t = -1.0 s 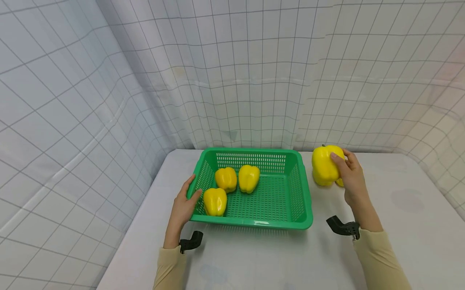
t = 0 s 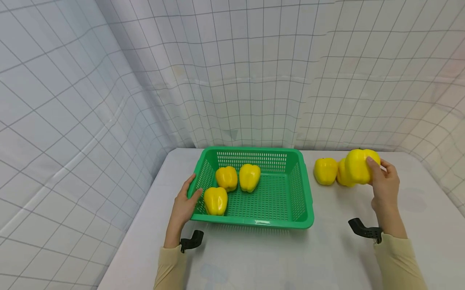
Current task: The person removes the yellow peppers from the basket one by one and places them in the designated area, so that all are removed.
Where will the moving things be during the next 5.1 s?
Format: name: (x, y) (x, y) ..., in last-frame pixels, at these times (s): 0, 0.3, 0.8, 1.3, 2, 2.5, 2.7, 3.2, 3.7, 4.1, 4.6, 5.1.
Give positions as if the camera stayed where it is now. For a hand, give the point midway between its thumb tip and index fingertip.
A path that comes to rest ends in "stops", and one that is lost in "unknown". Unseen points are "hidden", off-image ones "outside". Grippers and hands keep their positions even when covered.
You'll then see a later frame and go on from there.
yellow bell pepper: (362, 166) (368, 168) (377, 167) (381, 169) (378, 173) (375, 175) stops
right hand: (364, 158) (370, 160) (379, 160) (382, 162) (380, 167) (377, 169) (377, 169) (377, 169) (377, 169) (377, 169) (378, 169) (379, 161)

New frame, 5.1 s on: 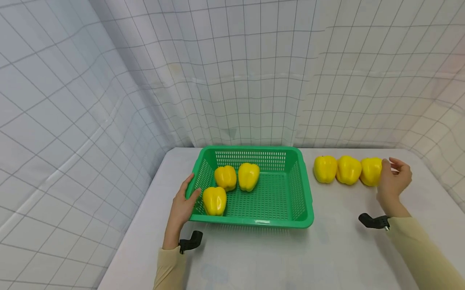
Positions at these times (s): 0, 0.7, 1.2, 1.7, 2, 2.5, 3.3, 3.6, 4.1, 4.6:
right hand: (380, 158) (330, 147) (298, 147) (272, 150) (259, 154) (247, 161) (242, 168) (241, 167) (242, 169) (242, 172)

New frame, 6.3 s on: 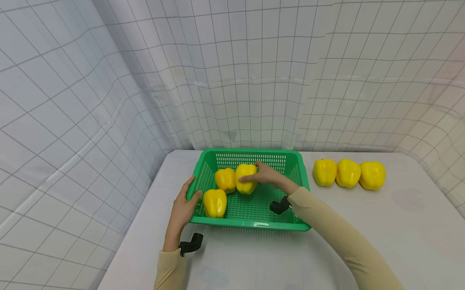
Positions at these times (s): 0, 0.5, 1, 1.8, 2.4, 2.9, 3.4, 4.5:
yellow bell pepper: (246, 178) (247, 173) (251, 169) (263, 161) (279, 157) (294, 156) (312, 157) (339, 165)
right hand: (240, 172) (240, 168) (246, 164) (259, 156) (275, 152) (291, 150) (309, 151) (338, 161)

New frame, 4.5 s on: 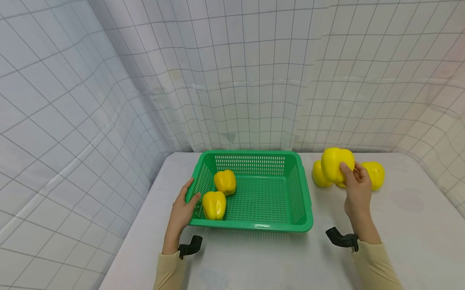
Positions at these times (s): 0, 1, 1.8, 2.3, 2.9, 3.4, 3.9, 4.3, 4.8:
yellow bell pepper: (338, 165) (362, 167) (390, 166) (401, 168) (400, 172) (399, 174) (398, 177) stops
right hand: (337, 161) (362, 164) (391, 161) (398, 165) (400, 169) (401, 173) (402, 176) stops

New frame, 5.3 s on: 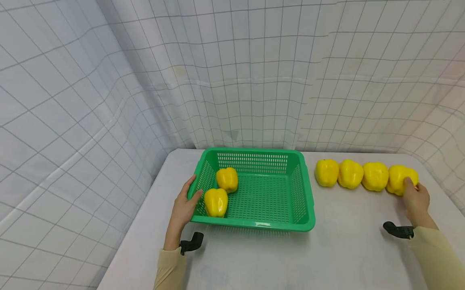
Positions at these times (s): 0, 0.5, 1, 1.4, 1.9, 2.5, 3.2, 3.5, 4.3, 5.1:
right hand: (407, 181) (404, 169) (373, 149) (335, 143) (287, 149) (246, 159) (217, 183) (215, 188) (211, 195) (211, 197)

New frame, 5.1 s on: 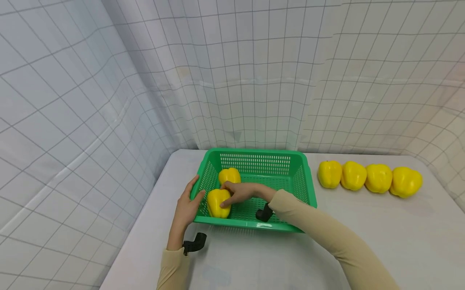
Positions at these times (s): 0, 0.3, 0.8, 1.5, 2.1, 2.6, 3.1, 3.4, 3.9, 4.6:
yellow bell pepper: (219, 203) (221, 203) (221, 204) (221, 203) (226, 194) (238, 189) (247, 189) (251, 188) (261, 183) (283, 172)
right hand: (213, 198) (215, 197) (216, 198) (216, 196) (221, 187) (234, 183) (243, 183) (247, 181) (257, 176) (280, 165)

